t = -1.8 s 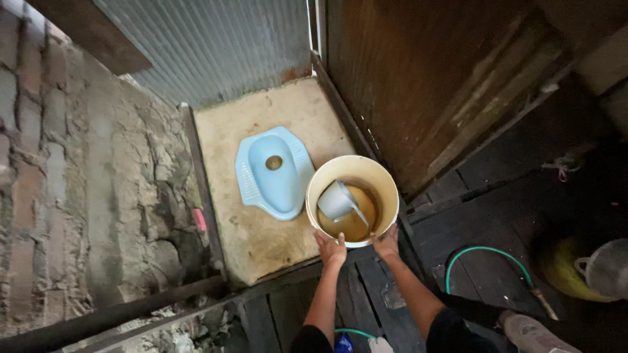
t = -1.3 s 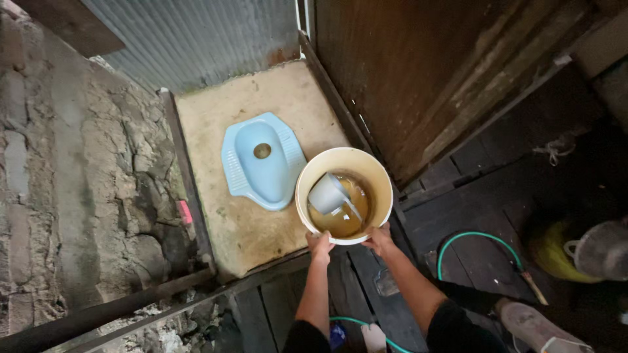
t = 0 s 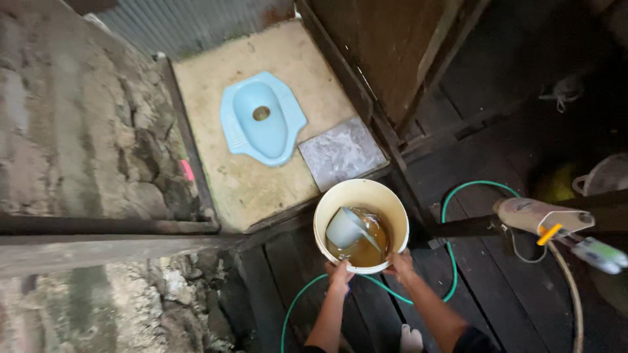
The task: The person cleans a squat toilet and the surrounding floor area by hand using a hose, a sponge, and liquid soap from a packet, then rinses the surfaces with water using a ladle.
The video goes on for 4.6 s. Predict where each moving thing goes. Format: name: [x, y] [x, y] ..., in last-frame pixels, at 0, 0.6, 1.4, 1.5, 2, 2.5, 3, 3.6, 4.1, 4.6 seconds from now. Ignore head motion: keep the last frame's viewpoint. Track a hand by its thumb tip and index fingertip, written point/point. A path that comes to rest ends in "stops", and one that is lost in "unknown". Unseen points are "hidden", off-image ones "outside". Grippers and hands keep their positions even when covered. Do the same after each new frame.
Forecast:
white and blue plastic bucket: [361, 226] [365, 226] [367, 236] [368, 237] [369, 248] stops
gray plastic ladle: [347, 228] [347, 228] [351, 227] [351, 228] [357, 233] [326, 262] [302, 282] [330, 309] stops
green hose with beige extension: [451, 289] [451, 289] [451, 289] [451, 289] [451, 289] [451, 289] [451, 289] [451, 289] [331, 285] [349, 255]
left hand: [348, 255]/[337, 255] [356, 257]/[339, 254] [330, 211]/[332, 201] [329, 211]/[333, 201] [336, 214]/[333, 208] [290, 252]/[289, 237] [298, 268]/[286, 263] [307, 264]/[293, 259] [325, 282]/[323, 280] [307, 270]/[306, 272]
right hand: [384, 252]/[393, 244] [391, 249]/[410, 235] [368, 232]/[368, 231] [368, 233]/[371, 235] [377, 226]/[380, 230] [353, 243]/[350, 231] [321, 275]/[312, 265] [350, 280]/[348, 274] [338, 293]/[336, 285] [377, 282]/[378, 272]

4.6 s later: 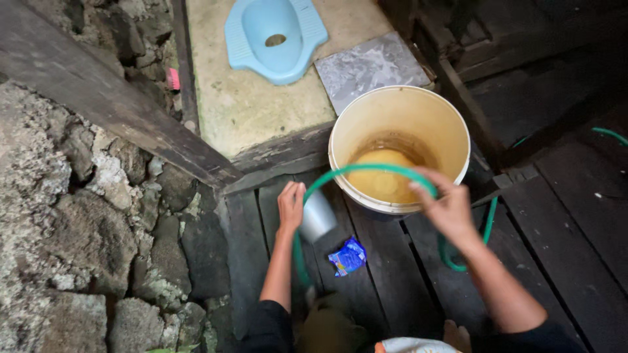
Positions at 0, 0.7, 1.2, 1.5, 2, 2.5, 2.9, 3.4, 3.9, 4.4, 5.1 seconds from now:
green hose with beige extension: [368, 168] [407, 155] outside [619, 317] [583, 244] [576, 212] [580, 203] [586, 192] [572, 192] [563, 191] [523, 178]
left hand: [302, 186]/[302, 192] [354, 127]/[347, 123] outside outside outside [620, 230]/outside outside/[624, 192] outside outside outside [606, 191]/[603, 170]
right hand: [411, 184]/[414, 169] [481, 218]/[469, 212] [606, 218]/[611, 215] outside/[622, 272] outside outside outside outside outside outside outside

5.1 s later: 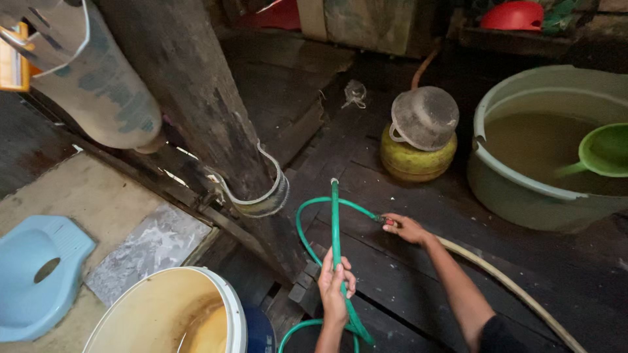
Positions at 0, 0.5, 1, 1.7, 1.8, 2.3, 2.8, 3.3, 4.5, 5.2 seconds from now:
green hose with beige extension: [337, 245] [337, 250] [339, 253] [389, 257] [399, 256] [386, 219] [199, 291] [123, 296] hidden hidden
left hand: [340, 264]/[334, 244] [340, 267]/[335, 247] [342, 270]/[336, 251] [400, 263]/[388, 248] [405, 261]/[393, 247] [392, 224]/[383, 214] [177, 249]/[184, 242] [44, 290]/[73, 304] unknown
right hand: [381, 226]/[380, 215] [383, 229]/[380, 221] [382, 231]/[382, 219] [423, 276]/[420, 262] [432, 273]/[429, 263] [398, 221]/[376, 242] [185, 236]/[189, 275] [22, 231]/[86, 251] unknown

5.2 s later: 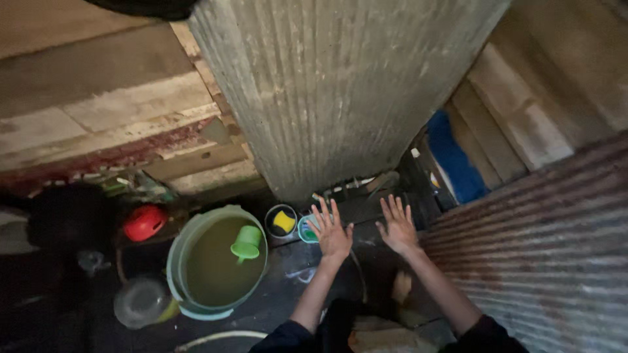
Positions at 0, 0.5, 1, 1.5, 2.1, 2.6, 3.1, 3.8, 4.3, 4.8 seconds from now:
left hand: [352, 225]/[330, 200] [353, 202]/[331, 185] [346, 213]/[340, 197] [337, 210]/[331, 198] [335, 202]/[328, 189] [316, 214]/[297, 207] [301, 252]/[275, 257] [299, 349]/outside outside outside
right hand: [378, 223]/[384, 198] [380, 188]/[378, 178] [368, 200]/[368, 197] [345, 200]/[347, 188] [342, 189]/[349, 189] [327, 211]/[323, 207] [299, 242]/[285, 228] [290, 327]/[266, 327] outside outside

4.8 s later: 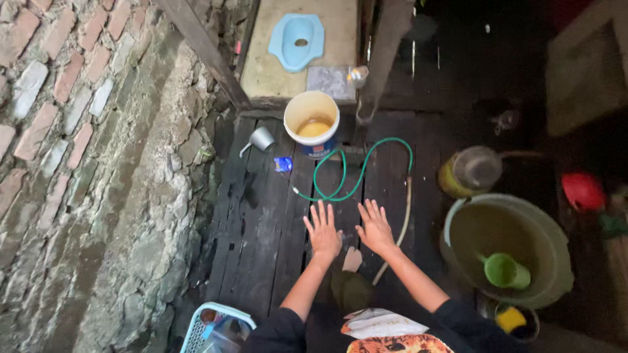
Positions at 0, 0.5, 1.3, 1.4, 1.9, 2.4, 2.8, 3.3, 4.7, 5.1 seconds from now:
green hose with beige extension: [351, 191] [351, 191] [351, 191] [351, 191] [351, 191] [351, 191] [351, 191] [365, 156] [358, 176] [358, 175]
left hand: [343, 230]/[328, 201] [326, 188]/[310, 164] [272, 158]/[265, 136] [275, 154]/[268, 133] [301, 160]/[295, 142] [359, 172]/[363, 158] [369, 176]/[371, 163] [383, 170]/[382, 159] [370, 170]/[370, 171] [370, 170]/[370, 171]
right hand: [358, 224]/[362, 201] [333, 167]/[331, 146] [305, 158]/[308, 143] [306, 156]/[309, 142] [325, 160]/[328, 151] [364, 173]/[369, 164] [389, 177]/[398, 170] [396, 171]/[402, 171] [376, 171]/[374, 172] [376, 170]/[375, 172]

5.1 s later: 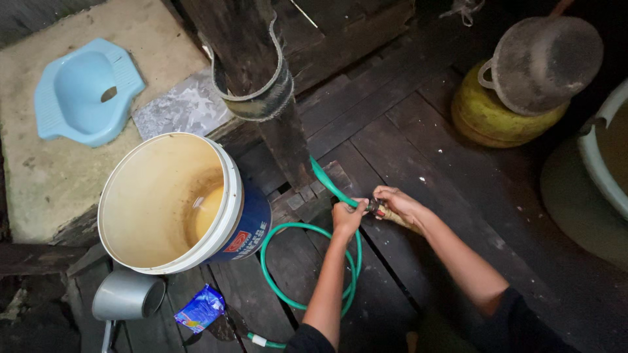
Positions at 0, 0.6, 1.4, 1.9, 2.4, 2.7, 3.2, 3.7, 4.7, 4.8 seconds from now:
green hose with beige extension: [348, 221] [351, 219] [350, 217] [353, 244] [353, 244] [344, 280] [316, 291] [319, 280] [353, 245] [354, 248]
left hand: [366, 200]/[366, 201] [366, 200]/[366, 201] [367, 200]/[367, 201] [346, 218]/[341, 215] [295, 296]/[289, 298] [289, 327]/[290, 334] [253, 301]/[260, 295] [245, 289]/[250, 285] [333, 221]/[336, 226] [333, 221]/[334, 226]
right hand: [375, 195]/[376, 199] [378, 194]/[377, 199] [377, 196]/[377, 200] [361, 207]/[366, 190] [326, 305]/[315, 296] [315, 338]/[313, 322] [277, 320]/[275, 310] [292, 316]/[287, 303] [359, 206]/[357, 194] [358, 204]/[358, 195]

